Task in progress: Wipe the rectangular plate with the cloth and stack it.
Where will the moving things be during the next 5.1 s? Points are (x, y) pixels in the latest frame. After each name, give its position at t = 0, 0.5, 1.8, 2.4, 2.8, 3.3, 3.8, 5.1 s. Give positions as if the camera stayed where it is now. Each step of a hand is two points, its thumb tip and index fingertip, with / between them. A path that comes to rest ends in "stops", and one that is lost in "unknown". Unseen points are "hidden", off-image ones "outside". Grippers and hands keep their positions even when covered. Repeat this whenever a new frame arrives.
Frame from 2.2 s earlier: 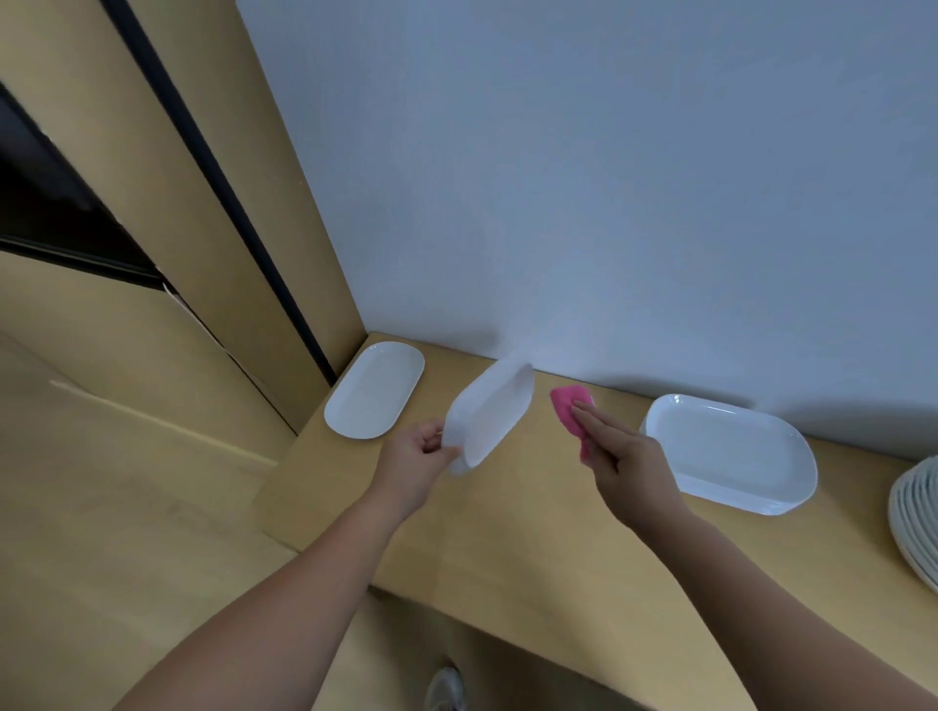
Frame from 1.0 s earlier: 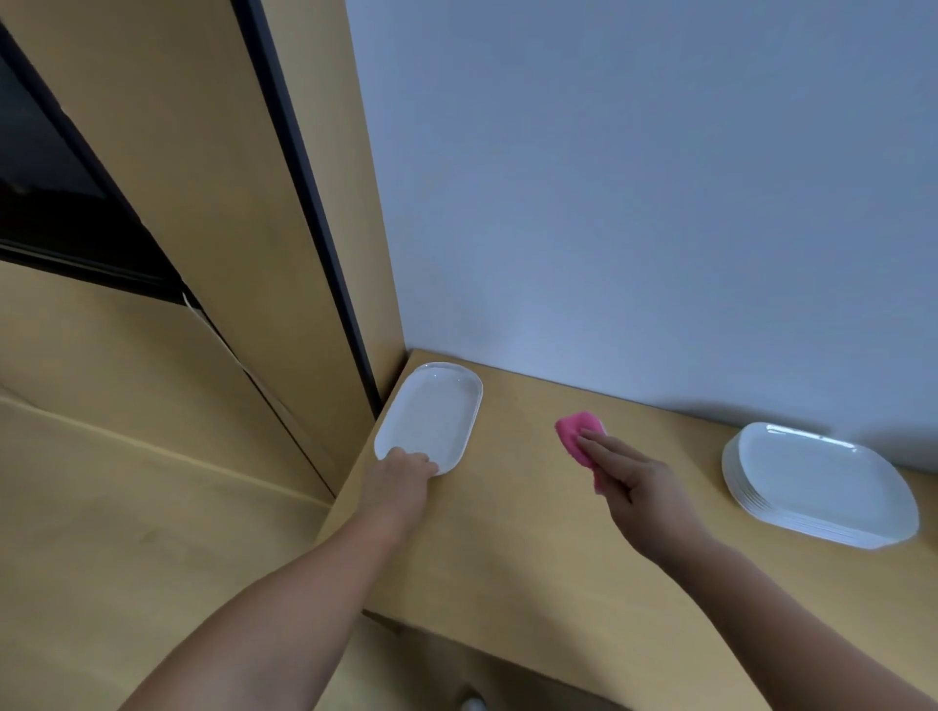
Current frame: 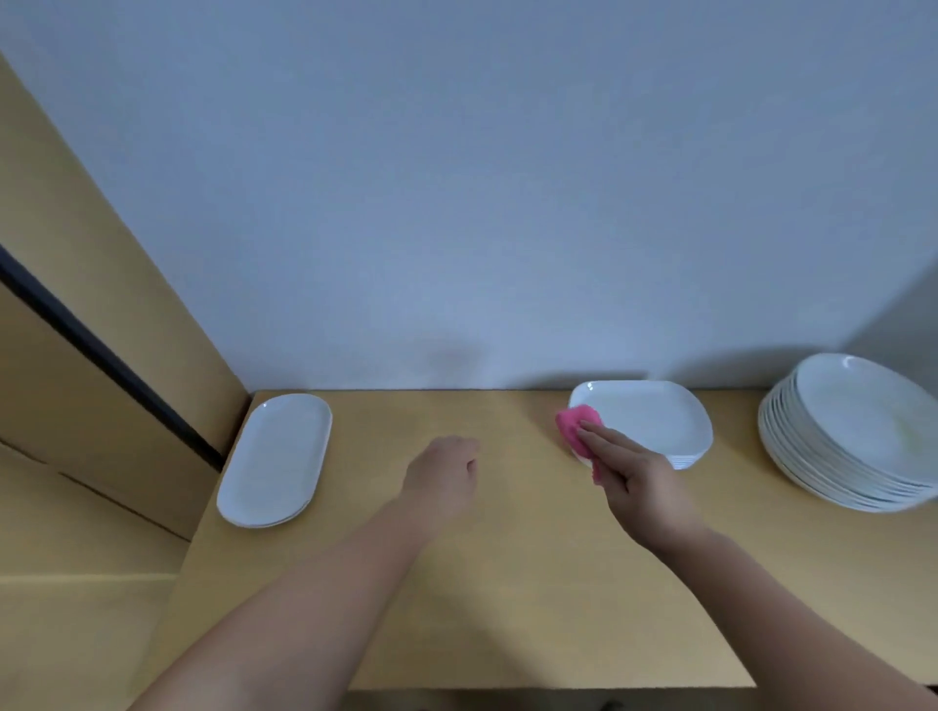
pink cloth: (577, 430) (725, 433) (717, 424) (559, 445) (530, 478) (508, 484) (472, 523) (507, 506)
white rectangular plate: (642, 418) (642, 418) (639, 419) (507, 499) (499, 522) (519, 520) stops
left hand: (469, 455)/(474, 455) (581, 421)/(571, 427) (560, 424)/(564, 420) (429, 513)/(437, 510) (430, 537)/(435, 536) (449, 550)/(471, 523) (441, 517)/(467, 530) (441, 532)/(466, 518)
right hand: (605, 468)/(576, 431) (754, 476)/(725, 434) (742, 465)/(714, 424) (585, 478)/(556, 446) (554, 510)/(522, 481) (496, 510)/(490, 475) (471, 563)/(445, 519) (517, 545)/(487, 503)

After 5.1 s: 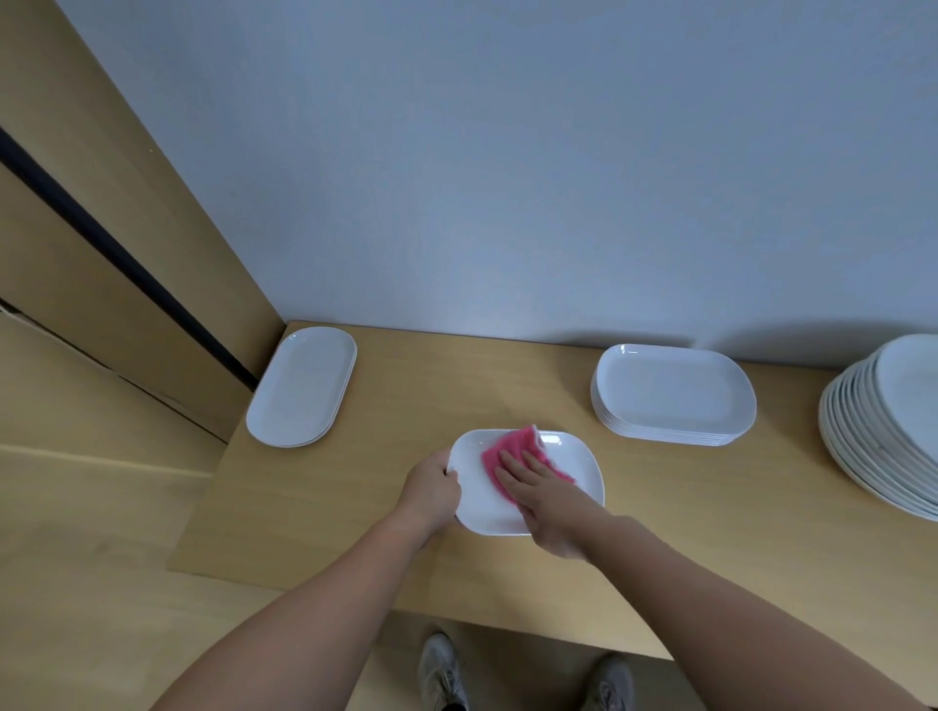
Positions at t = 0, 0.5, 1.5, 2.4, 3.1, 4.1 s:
pink cloth: (516, 459) (501, 454) (584, 412) (491, 418) (524, 398) (500, 442)
white rectangular plate: (526, 481) (539, 483) (533, 470) (505, 467) (502, 464) (514, 463)
left hand: (446, 475)/(472, 464) (463, 482)/(469, 445) (463, 504)/(471, 480) (464, 484)/(467, 455) (456, 486)/(457, 461) (458, 490)/(472, 450)
right hand: (522, 497)/(497, 453) (509, 488)/(485, 453) (605, 443)/(579, 414) (509, 455)/(479, 418) (535, 421)/(516, 389) (499, 485)/(478, 433)

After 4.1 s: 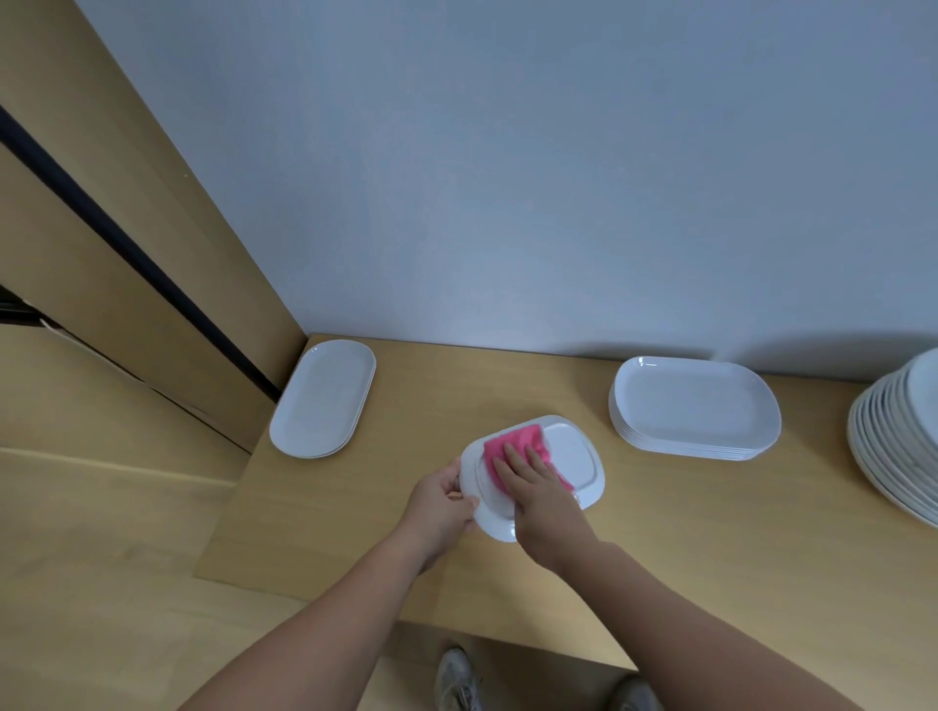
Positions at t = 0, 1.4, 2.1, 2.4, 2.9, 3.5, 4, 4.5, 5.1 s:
pink cloth: (517, 454) (532, 483) (474, 411) (451, 411) (430, 418) (468, 409) (713, 449) (827, 448) (836, 433)
white rectangular plate: (532, 476) (523, 466) (335, 383) (324, 400) (316, 403) (322, 396) stops
left hand: (476, 503)/(489, 463) (474, 486)/(473, 463) (291, 431)/(299, 403) (273, 436)/(293, 409) (291, 460)/(325, 447) (343, 435)/(365, 411) (573, 405)/(576, 400) (616, 399)/(607, 399) (602, 385)/(603, 383)
right hand: (516, 498)/(496, 446) (552, 522)/(516, 486) (498, 451)/(468, 413) (475, 448)/(449, 411) (455, 462)/(427, 425) (495, 453)/(462, 416) (731, 502)/(707, 446) (850, 499)/(827, 443) (853, 481)/(834, 428)

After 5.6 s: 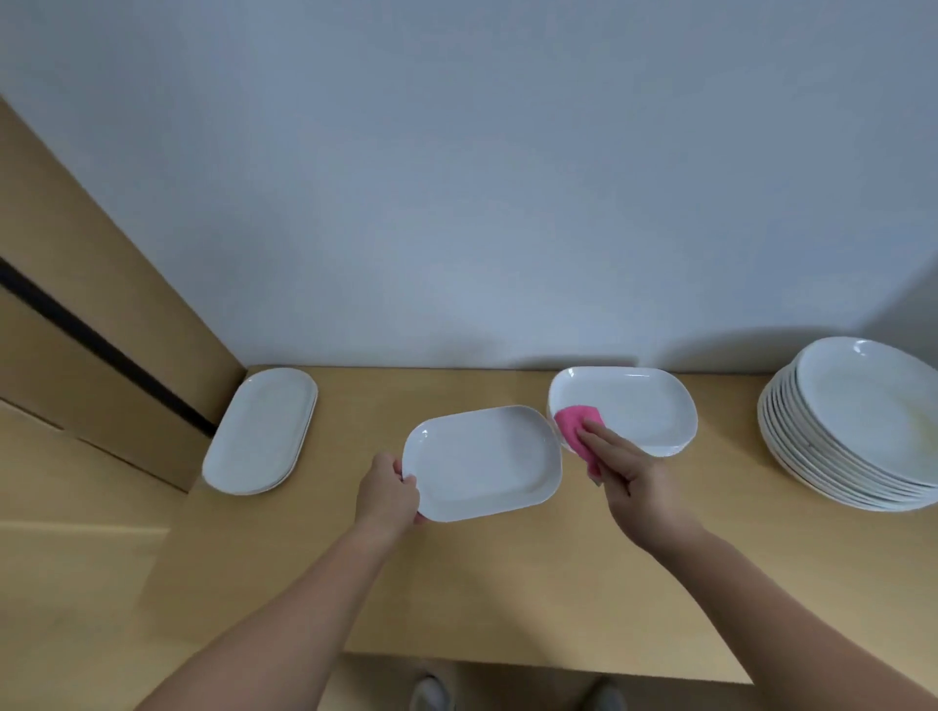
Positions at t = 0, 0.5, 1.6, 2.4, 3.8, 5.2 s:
pink cloth: (577, 430) (511, 466) (420, 493) (474, 521) (539, 455) (449, 433)
white rectangular plate: (482, 463) (458, 502) (463, 496) (468, 502) (474, 503) (453, 487)
left hand: (403, 479)/(406, 476) (387, 519)/(389, 520) (402, 525)/(410, 514) (392, 521)/(411, 504) (412, 535)/(423, 532) (421, 506)/(416, 482)
right hand: (602, 471)/(575, 432) (531, 504)/(506, 471) (426, 534)/(397, 493) (515, 545)/(452, 537) (569, 482)/(522, 464) (487, 494)/(450, 455)

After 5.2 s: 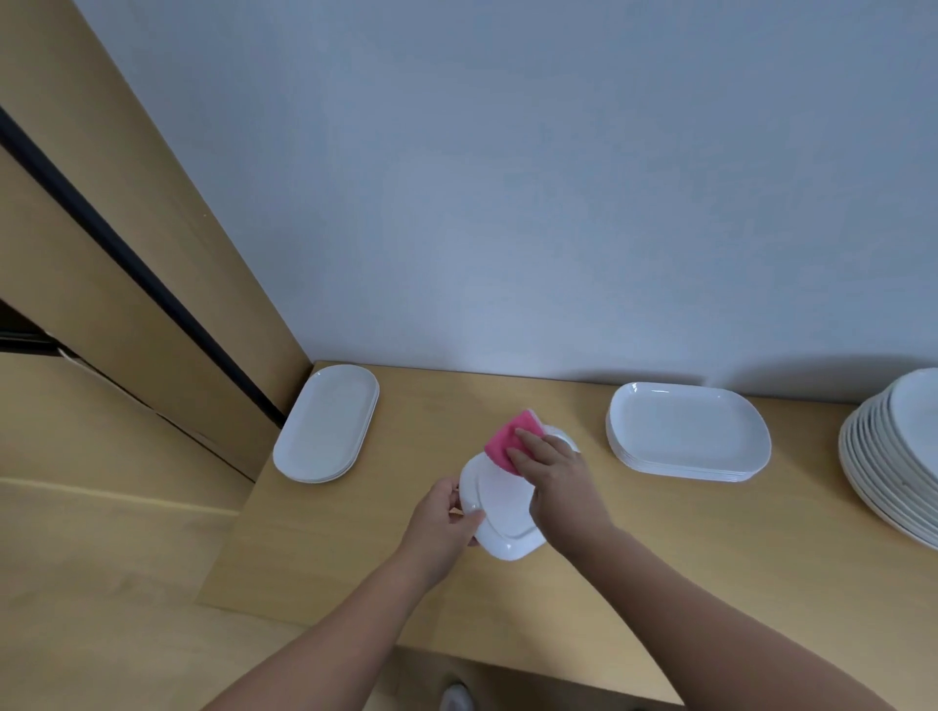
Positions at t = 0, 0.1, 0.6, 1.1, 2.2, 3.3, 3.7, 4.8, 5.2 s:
pink cloth: (513, 440) (502, 442) (487, 453) (538, 434) (579, 479) (560, 438) (532, 470) (450, 420) (425, 430)
white rectangular plate: (516, 494) (524, 492) (522, 497) (521, 501) (525, 497) (523, 480) (526, 480) (347, 408) (334, 420)
left hand: (481, 509)/(478, 486) (481, 512)/(479, 486) (475, 519)/(470, 497) (475, 518)/(467, 500) (485, 516)/(470, 502) (491, 504)/(481, 492) (490, 506)/(481, 492) (303, 458)/(310, 444) (286, 460)/(299, 443)
right hand: (548, 504)/(513, 462) (533, 499)/(501, 457) (500, 485)/(465, 449) (545, 453)/(523, 422) (576, 509)/(566, 465) (567, 467)/(546, 426) (563, 504)/(516, 469) (481, 445)/(441, 416) (456, 455)/(418, 426)

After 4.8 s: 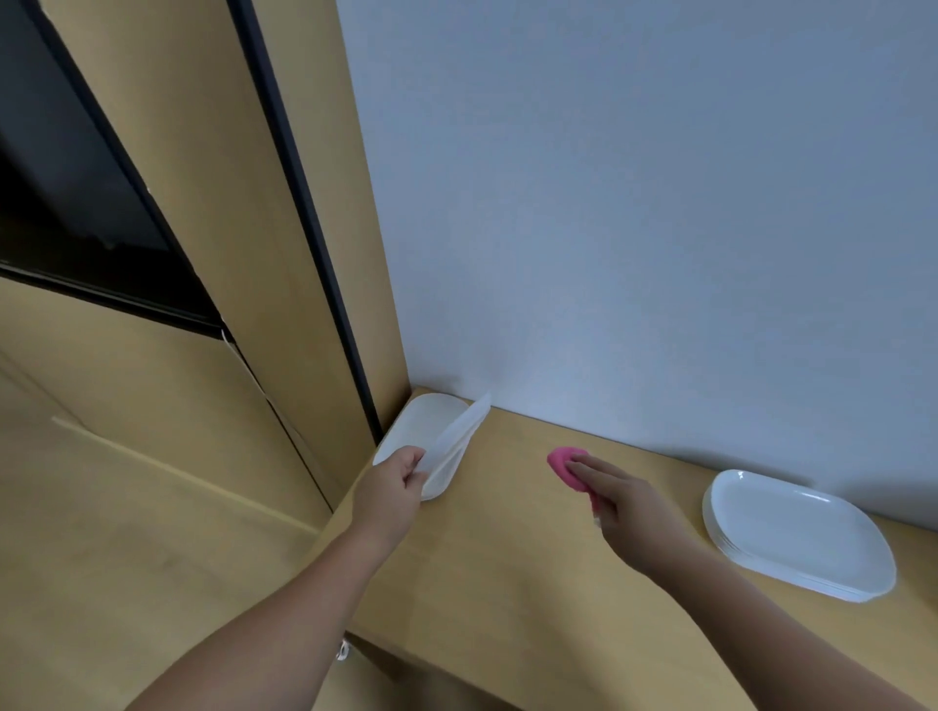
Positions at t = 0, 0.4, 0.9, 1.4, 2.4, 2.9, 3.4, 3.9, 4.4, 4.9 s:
pink cloth: (569, 466) (542, 470) (537, 479) (576, 479) outside outside outside outside (932, 529) (722, 508)
white rectangular plate: (454, 435) (438, 444) (424, 447) stops
white rectangular plate: (802, 532) (802, 532) (802, 532) (802, 532) (802, 532) (802, 532) (803, 531) (808, 524) (775, 503) (640, 531)
left hand: (421, 472)/(428, 461) (400, 471)/(410, 458) (397, 495)/(399, 505) (417, 488)/(425, 496) (717, 500)/(705, 514) (708, 519)/(704, 518) (710, 514)/(719, 523) (719, 508)/(727, 507) (689, 488)/(700, 490) (564, 518)/(571, 519)
right hand: (596, 497)/(561, 461) (569, 502)/(537, 466) (562, 511)/(531, 476) (603, 512)/(569, 475) outside/(934, 572) outside outside outside outside/(929, 513) (745, 541)/(710, 500)

